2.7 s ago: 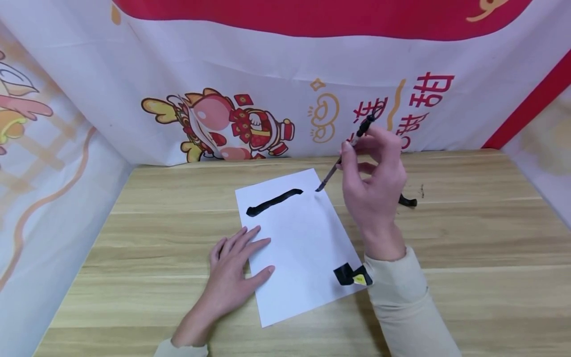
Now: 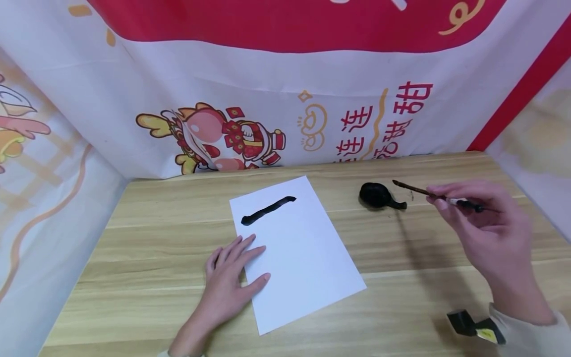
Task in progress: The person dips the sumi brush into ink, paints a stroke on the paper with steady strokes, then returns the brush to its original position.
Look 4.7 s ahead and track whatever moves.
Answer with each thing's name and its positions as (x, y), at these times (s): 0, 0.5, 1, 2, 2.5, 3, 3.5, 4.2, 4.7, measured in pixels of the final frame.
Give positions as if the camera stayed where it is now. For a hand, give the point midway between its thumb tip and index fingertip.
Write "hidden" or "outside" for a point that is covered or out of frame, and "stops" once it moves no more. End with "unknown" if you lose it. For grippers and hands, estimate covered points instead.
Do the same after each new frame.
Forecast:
brown-handled sumi brush: (437, 196) (425, 202) (413, 204) (394, 236) (393, 237) (393, 238) (393, 239) (395, 240) hidden
right hand: (438, 200) (426, 207) (416, 207) (382, 252) (379, 255) (378, 252) (383, 252) (388, 249) unknown

